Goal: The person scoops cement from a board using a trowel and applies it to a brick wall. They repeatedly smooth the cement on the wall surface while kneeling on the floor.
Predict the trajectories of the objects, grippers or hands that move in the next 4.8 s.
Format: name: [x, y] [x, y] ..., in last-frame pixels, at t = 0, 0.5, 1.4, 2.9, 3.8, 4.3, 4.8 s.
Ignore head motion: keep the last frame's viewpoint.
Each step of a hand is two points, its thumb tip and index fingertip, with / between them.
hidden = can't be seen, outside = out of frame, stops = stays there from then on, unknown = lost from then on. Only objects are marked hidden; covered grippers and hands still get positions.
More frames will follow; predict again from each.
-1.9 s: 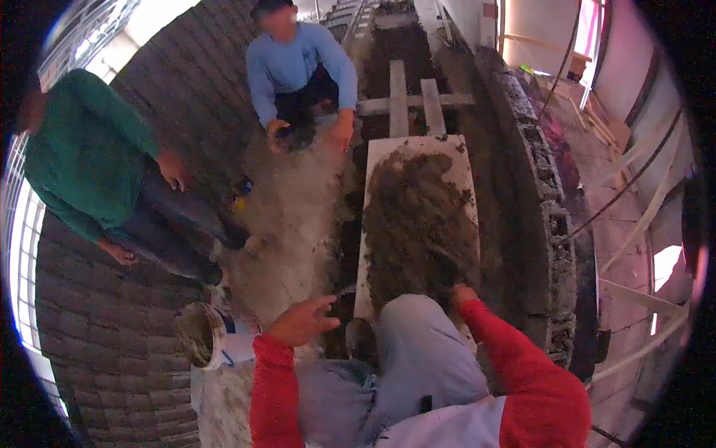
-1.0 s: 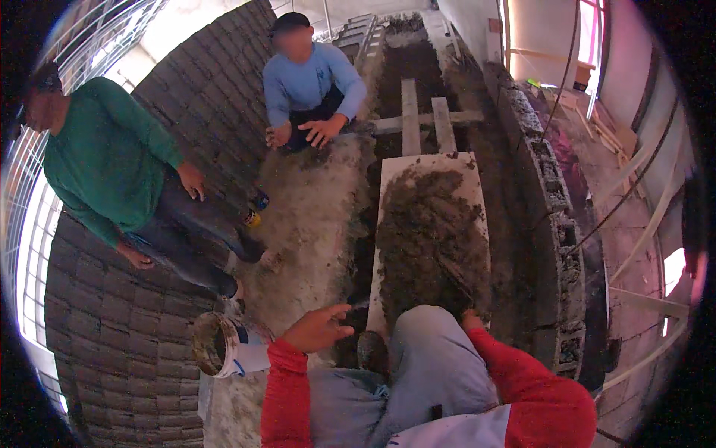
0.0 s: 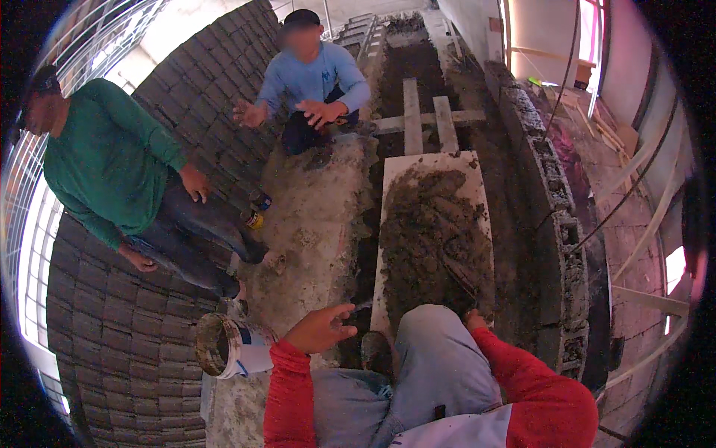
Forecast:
metal trowel with wooden handle: [463, 284] [463, 284] [463, 285] [468, 292] [449, 308] [478, 271] [514, 322]
left hand: [355, 331]/[352, 307] [355, 330]/[351, 307] [354, 330]/[351, 307] [353, 330]/[354, 309] [344, 343]/[342, 318] [347, 339]/[345, 315] [341, 340]/[337, 315]
right hand: [464, 316]/[473, 314] [464, 317]/[472, 314] [466, 314]/[472, 316] [465, 320]/[472, 318] [455, 324]/[456, 329] [482, 300]/[486, 297] [512, 341]/[515, 348]

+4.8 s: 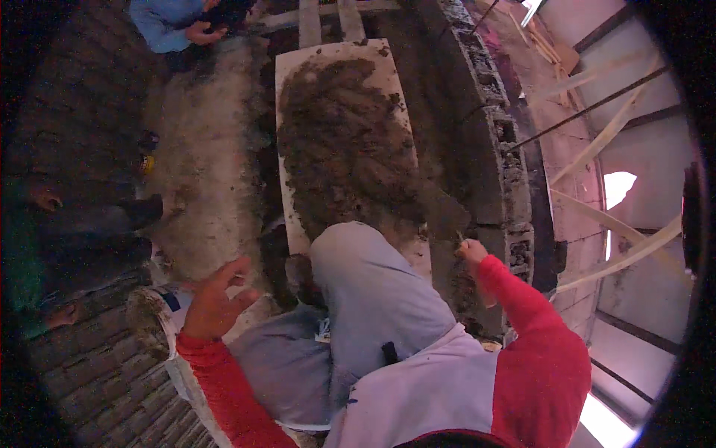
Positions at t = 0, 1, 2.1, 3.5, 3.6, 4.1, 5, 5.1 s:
metal trowel with wooden handle: [451, 222] [440, 234] [516, 338] [490, 340] [496, 335] [509, 303] [488, 332] [484, 336]
left hand: [256, 296]/[241, 262] [274, 258]/[274, 232] [285, 191]/[279, 190] [277, 185]/[276, 181] [275, 185]/[273, 181] [280, 187]/[276, 183] [276, 185]/[272, 183] [273, 184]/[269, 183]
right hand: [453, 243]/[456, 249] [442, 275]/[446, 278] [505, 354]/[506, 351] [488, 362]/[476, 368] [494, 353]/[480, 359] [504, 306]/[492, 311] [471, 353]/[471, 353] [466, 360]/[466, 361]

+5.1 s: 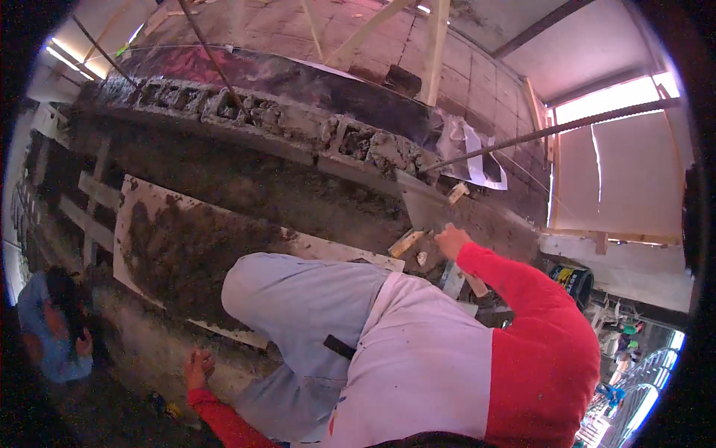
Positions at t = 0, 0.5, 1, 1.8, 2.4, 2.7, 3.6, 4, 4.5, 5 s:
metal trowel with wooden handle: [427, 213] [455, 205] [338, 219] [216, 261] [234, 227] [231, 204] [203, 262] [266, 238] [213, 260] [222, 238]
left hand: [195, 351]/[197, 349] [198, 348]/[201, 347] [218, 376]/[203, 367] [297, 432]/[279, 427] [297, 436]/[275, 428] [297, 433]/[276, 424] [301, 432]/[281, 428] [287, 430]/[269, 426] [293, 432]/[277, 427] [286, 430]/[272, 423]
right hand: [441, 244]/[444, 243] [466, 237]/[468, 227] [368, 238]/[369, 233] [238, 269]/[243, 263] [259, 236]/[262, 232] [246, 206]/[254, 202] [219, 263]/[215, 253] [286, 232]/[293, 231] [233, 260]/[243, 256] [248, 242]/[241, 235]

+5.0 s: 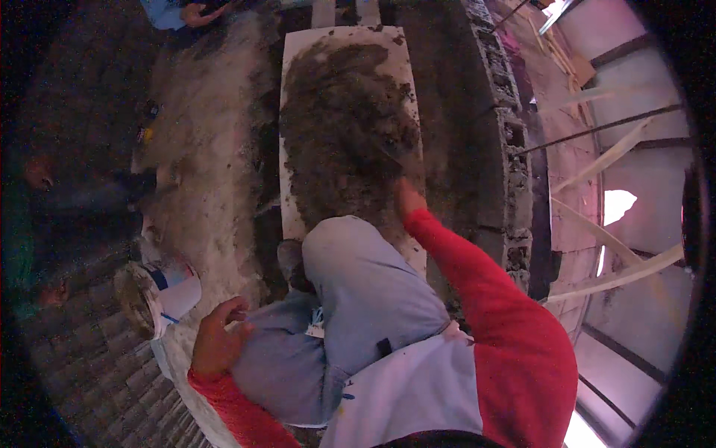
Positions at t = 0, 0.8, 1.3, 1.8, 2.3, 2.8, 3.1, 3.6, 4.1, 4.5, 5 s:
metal trowel with wooden handle: [395, 160] [375, 150] [450, 220] [523, 264] [529, 270] [501, 316] [514, 256] [496, 285] [510, 314] [515, 305] [525, 291]
left hand: [249, 327]/[243, 302] [252, 328]/[241, 304] [275, 286]/[265, 246] [288, 244]/[287, 214] [290, 228]/[292, 201] [284, 220]/[285, 191] [281, 210]/[284, 186] [280, 203]/[285, 183] [282, 204]/[283, 182] [284, 207]/[280, 185] [275, 211]/[277, 188]
right hand: [402, 190]/[404, 180] [380, 178]/[384, 187] [445, 264]/[446, 264] [516, 289]/[522, 285] [515, 291]/[513, 292] [500, 330]/[489, 336] [508, 264]/[496, 257] [481, 304]/[480, 303] [509, 324]/[500, 331] [509, 318]/[505, 326] [514, 309]/[511, 314]

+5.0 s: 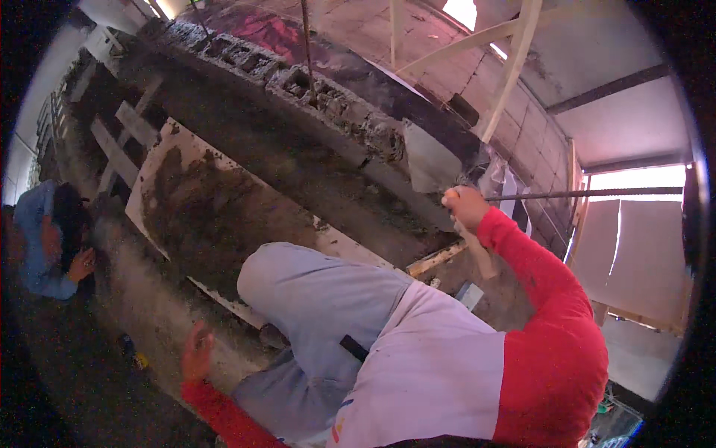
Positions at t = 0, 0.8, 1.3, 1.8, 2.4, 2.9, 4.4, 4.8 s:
metal trowel with wooden handle: [436, 174] [372, 193] [316, 251] [231, 237] [309, 209] [233, 241] [385, 142] [406, 174]
left hand: [210, 340]/[199, 325] [221, 357]/[208, 342] [251, 396]/[226, 379] [249, 400]/[221, 383] [246, 400]/[226, 384] [249, 406]/[223, 387] [228, 363]/[212, 342] [225, 358]/[211, 339]
right hand: [444, 199]/[449, 202] [391, 225]/[394, 210] [339, 263]/[348, 260] [253, 250]/[253, 242] [332, 223]/[337, 221] [247, 246]/[258, 246] [398, 163]/[394, 170] [411, 186]/[413, 197]

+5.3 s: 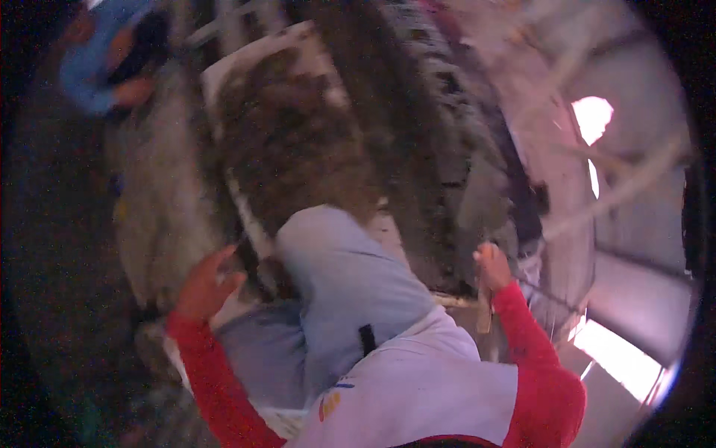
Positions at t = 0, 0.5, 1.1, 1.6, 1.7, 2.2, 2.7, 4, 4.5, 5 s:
metal trowel with wooden handle: [484, 218] [398, 204] [285, 188] [322, 236] [313, 213] [303, 165] [382, 195] [512, 231] [503, 248] [453, 230]
left hand: [240, 278]/[228, 249] [260, 339]/[238, 305] [250, 348]/[227, 314] [252, 358]/[229, 327] [252, 357]/[229, 325] [243, 344]/[221, 312] [242, 330]/[219, 296] [238, 244]/[241, 214] [248, 220]/[244, 195] [247, 224]/[249, 202]
right hand: [477, 253]/[477, 254] [343, 247]/[344, 242] [297, 188]/[296, 199] [346, 237]/[350, 235] [337, 221]/[341, 218] [322, 157]/[324, 172] [405, 208]/[413, 215] [500, 261]/[504, 260] [492, 271]/[487, 277] [448, 263]/[453, 260]

